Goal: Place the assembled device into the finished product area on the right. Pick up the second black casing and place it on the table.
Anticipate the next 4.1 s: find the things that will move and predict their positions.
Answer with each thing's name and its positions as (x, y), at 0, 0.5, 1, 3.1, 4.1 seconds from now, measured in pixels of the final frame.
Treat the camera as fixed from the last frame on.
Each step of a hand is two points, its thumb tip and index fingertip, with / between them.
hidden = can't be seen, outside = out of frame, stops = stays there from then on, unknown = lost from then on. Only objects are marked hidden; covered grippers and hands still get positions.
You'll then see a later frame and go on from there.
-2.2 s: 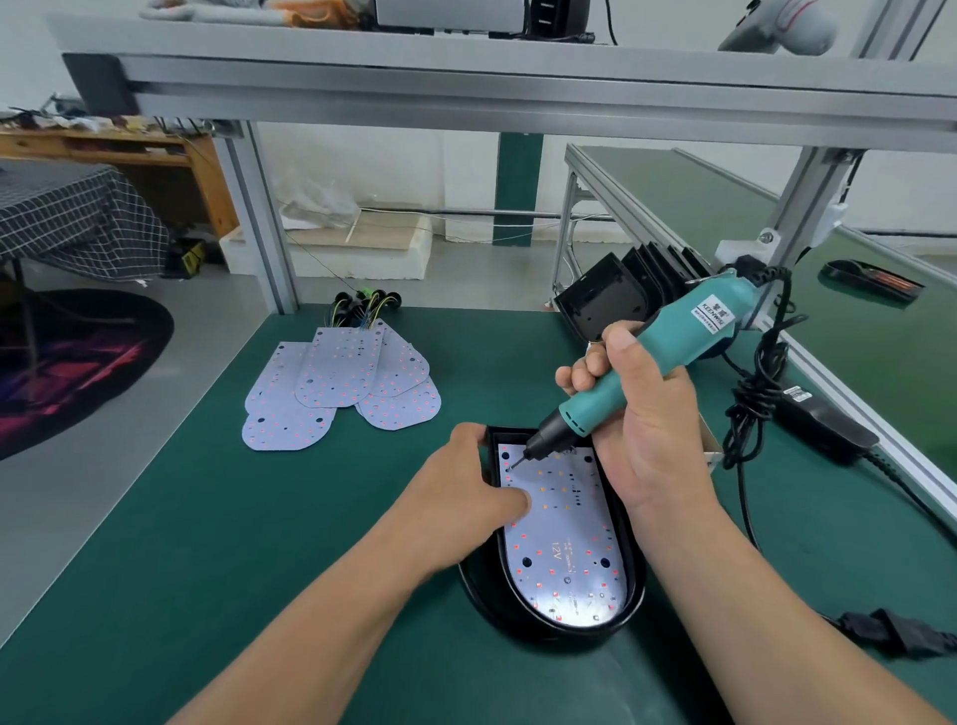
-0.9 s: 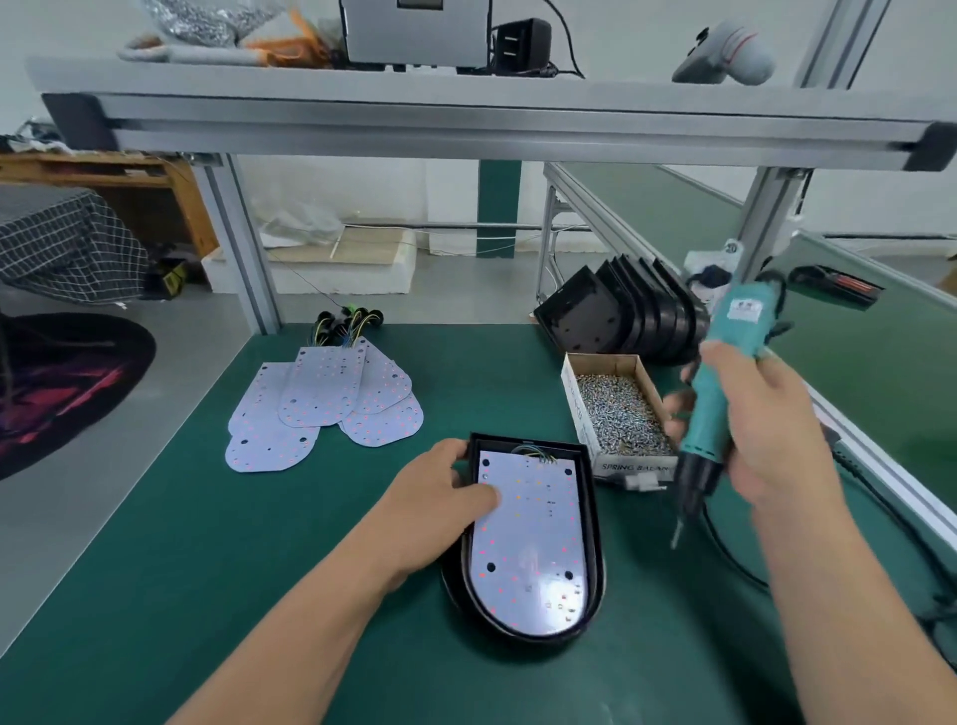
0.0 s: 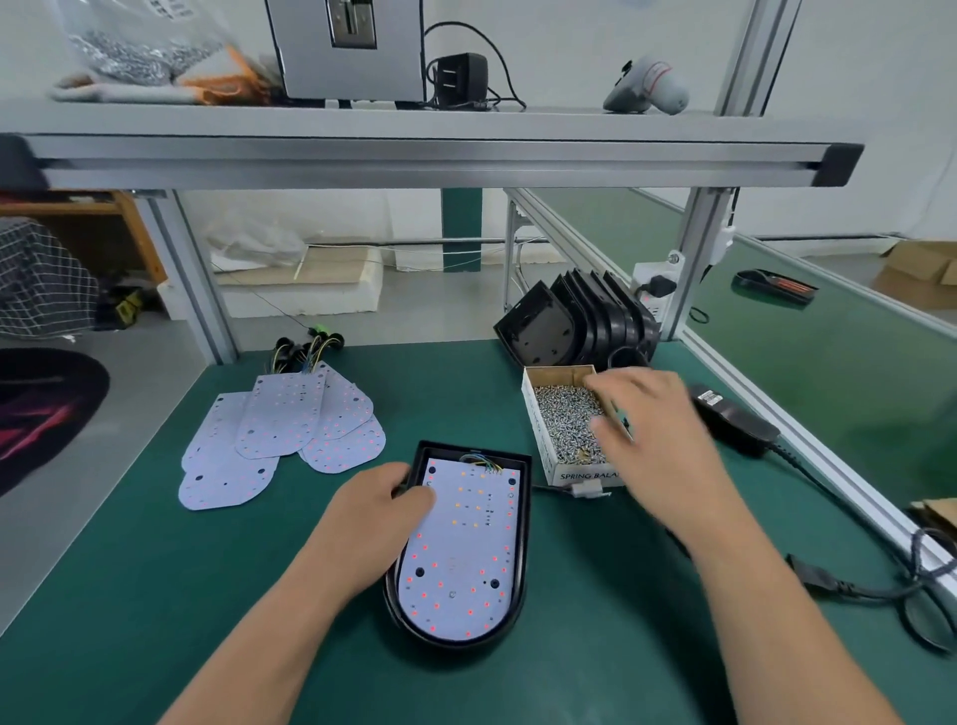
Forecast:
black casing with fitted circuit board: (461, 546) (451, 537) (454, 498) outside hidden
left hand: (423, 493)/(399, 508) (406, 487)/(386, 497) (405, 461)/(402, 480) unknown
right hand: (596, 420)/(588, 383) (540, 483)/(546, 478) (488, 467)/(486, 447) unknown

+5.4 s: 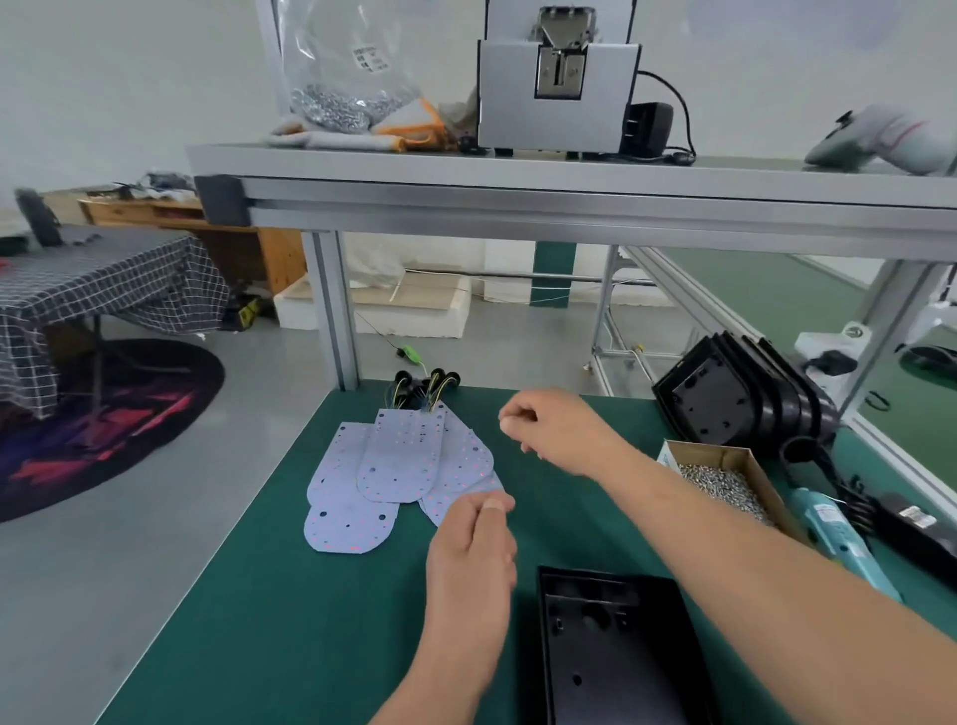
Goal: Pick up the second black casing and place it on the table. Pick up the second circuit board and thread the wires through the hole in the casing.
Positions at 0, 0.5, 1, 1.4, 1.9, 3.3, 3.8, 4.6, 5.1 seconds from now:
white LED circuit board with cable: (401, 454) (401, 454) (416, 428) (467, 475) (500, 565) (544, 574) (636, 628) (572, 566) (582, 540)
left hand: (491, 508)/(517, 508) (501, 514)/(518, 533) (504, 511)/(522, 531) (542, 502)/(540, 471) (640, 607)/(589, 617) (674, 619)/(665, 609) (646, 622)/(575, 564) (527, 491)/(567, 505) (550, 511)/(573, 507)
right hand: (511, 425)/(511, 435) (459, 382)/(449, 372) (488, 342)/(469, 339) (605, 421)/(575, 406) (679, 523)/(674, 456) (603, 568)/(605, 565) (644, 570)/(641, 548) (759, 471)/(750, 481) (615, 545)/(638, 538)

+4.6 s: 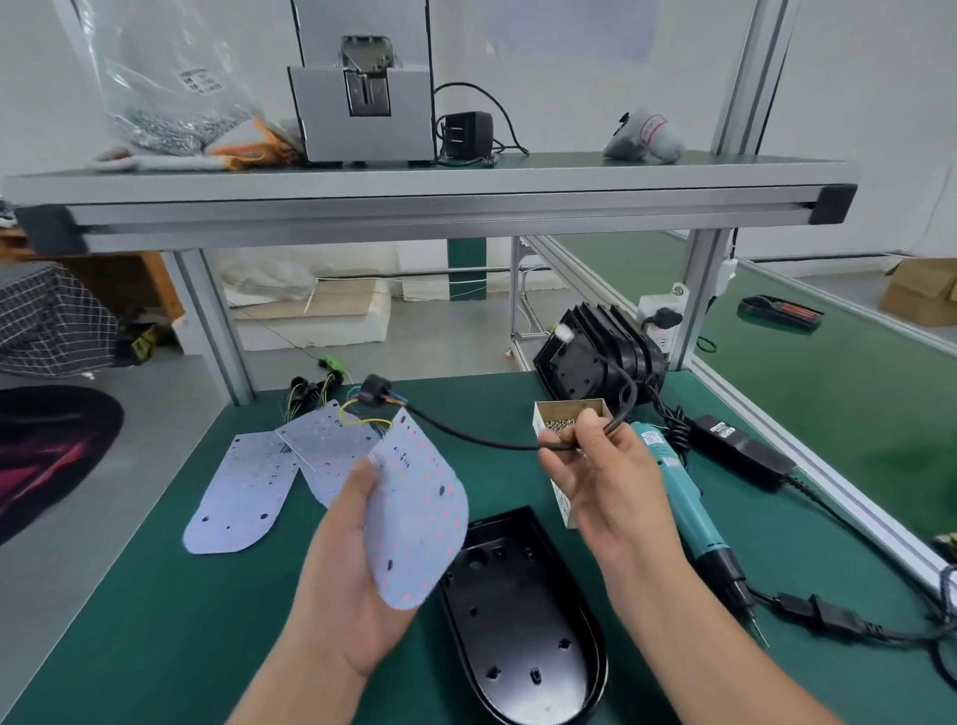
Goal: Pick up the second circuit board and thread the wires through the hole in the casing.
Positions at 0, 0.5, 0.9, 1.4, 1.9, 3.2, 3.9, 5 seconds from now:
black plastic casing: (522, 616) (522, 616) (522, 616) (522, 616) (522, 616) (519, 614) (497, 616) (484, 594)
white LED circuit board with cable: (414, 510) (429, 489) (423, 516) (382, 513) (407, 497) (406, 462) (415, 456) (451, 489)
left hand: (384, 459)/(415, 463) (403, 471)/(431, 467) (412, 486)/(437, 486) (375, 485)/(398, 487) (385, 489)/(387, 505) (382, 458)/(410, 454) (381, 453)/(412, 458) (433, 479)/(455, 476)
right hand: (581, 412)/(576, 421) (469, 492)/(487, 482) (493, 478)/(493, 452) (598, 414)/(586, 443) (503, 527)/(504, 523) (483, 527)/(496, 526) (478, 514)/(484, 517) (520, 488)/(498, 477)

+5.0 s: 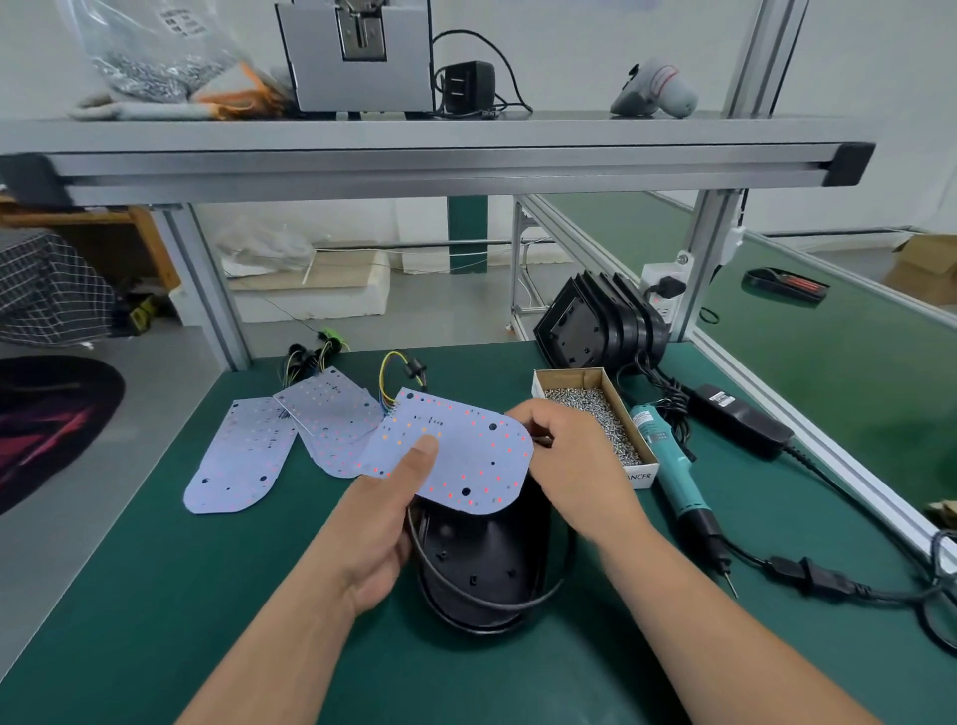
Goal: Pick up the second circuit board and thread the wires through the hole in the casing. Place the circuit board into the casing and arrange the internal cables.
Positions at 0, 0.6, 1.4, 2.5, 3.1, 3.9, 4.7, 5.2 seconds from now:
black plastic casing: (480, 549) (460, 537) (502, 520) (516, 477) (531, 409) (536, 465) (490, 441) (518, 494)
white LED circuit board with cable: (449, 451) (427, 464) (442, 477) (326, 419) (454, 477) (471, 478) (435, 473) (454, 514)
left hand: (430, 441)/(453, 439) (416, 446)/(436, 450) (433, 460)/(451, 451) (280, 412)/(322, 415) (459, 482)/(466, 479) (481, 474)/(462, 500) (435, 468)/(441, 439) (454, 509)/(475, 482)
right hand: (517, 452)/(496, 440) (496, 469)/(468, 437) (592, 367)/(577, 372) (515, 422)/(505, 424) (548, 431)/(573, 436) (496, 439)/(484, 447) (599, 371)/(593, 354) (504, 430)/(483, 407)

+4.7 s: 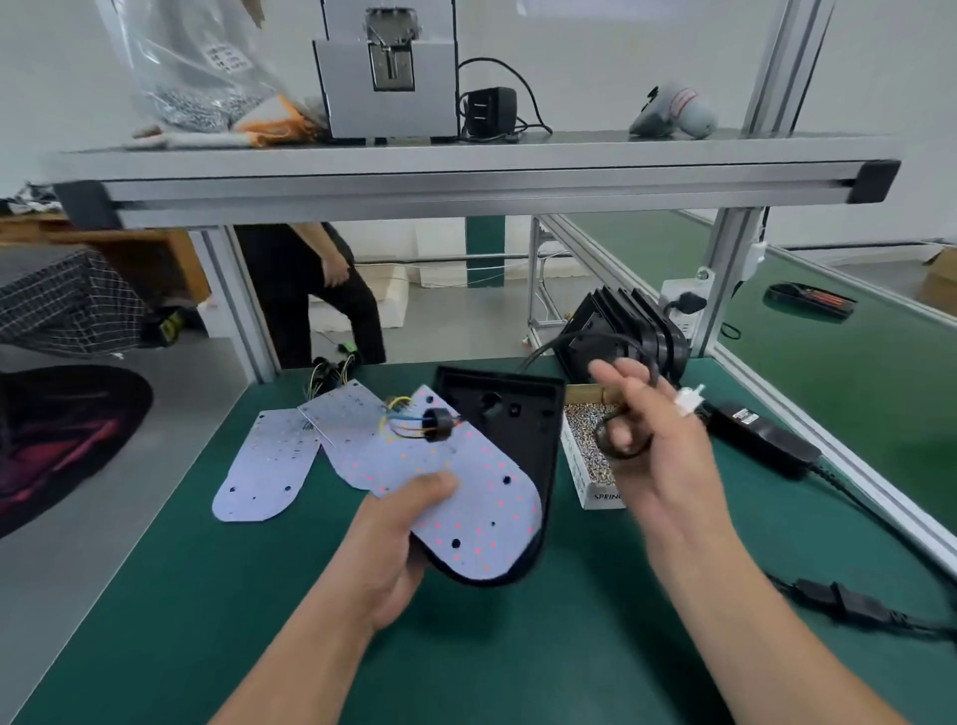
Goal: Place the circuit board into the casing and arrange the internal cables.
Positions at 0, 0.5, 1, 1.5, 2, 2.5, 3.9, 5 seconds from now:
black plastic casing: (511, 456) (538, 510) (537, 512) (479, 479) (468, 468) (499, 478) (462, 488) (447, 492)
white LED circuit board with cable: (456, 487) (475, 529) (469, 517) (427, 481) (486, 475) (529, 509) (557, 506) (533, 562)
left hand: (457, 482)/(462, 453) (476, 523)/(496, 497) (470, 505)/(478, 472) (439, 479)/(442, 465) (511, 509)/(491, 483) (512, 482)/(497, 450) (468, 477)/(494, 462) (443, 446)/(488, 433)
right hand: (620, 388)/(614, 370) (524, 446)/(503, 422) (505, 467)/(486, 455) (566, 442)/(550, 375) (532, 403)/(498, 446) (539, 407)/(494, 421) (541, 364)/(540, 325) (469, 419)/(467, 392)

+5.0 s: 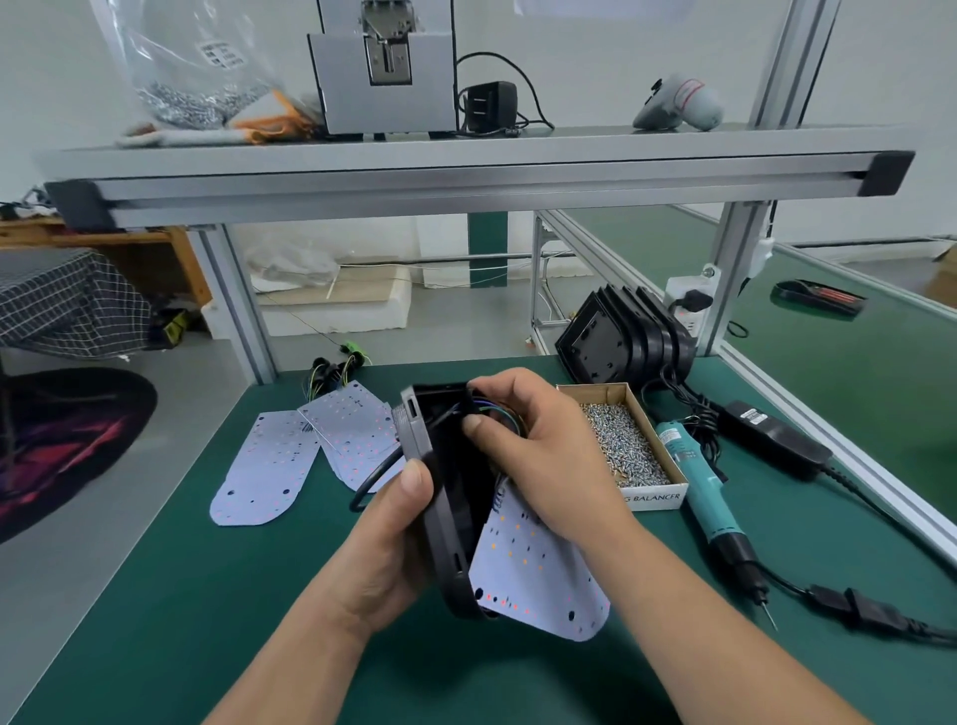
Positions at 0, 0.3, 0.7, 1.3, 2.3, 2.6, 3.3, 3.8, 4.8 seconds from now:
black plastic casing: (446, 496) (435, 491) (451, 507) (442, 508) (453, 521) (446, 522) (441, 504) (449, 513) (499, 521)
white LED circuit board with cable: (535, 568) (524, 567) (529, 575) (514, 579) (520, 580) (519, 577) (519, 572) (525, 582) (496, 503)
left hand: (441, 449)/(489, 435) (434, 461)/(492, 445) (468, 484)/(505, 458) (476, 476)/(502, 460) (481, 474)/(506, 463) (479, 480)/(515, 469) (443, 451)/(495, 466) (448, 455)/(488, 463) (482, 469)/(492, 466)
right hand: (469, 421)/(467, 393) (469, 408)/(460, 387) (458, 430)/(455, 428) (462, 437)/(470, 421) (465, 448)/(445, 454) (469, 451)/(456, 443) (486, 481)/(492, 481) (478, 451)/(519, 475) (538, 432)/(543, 450)

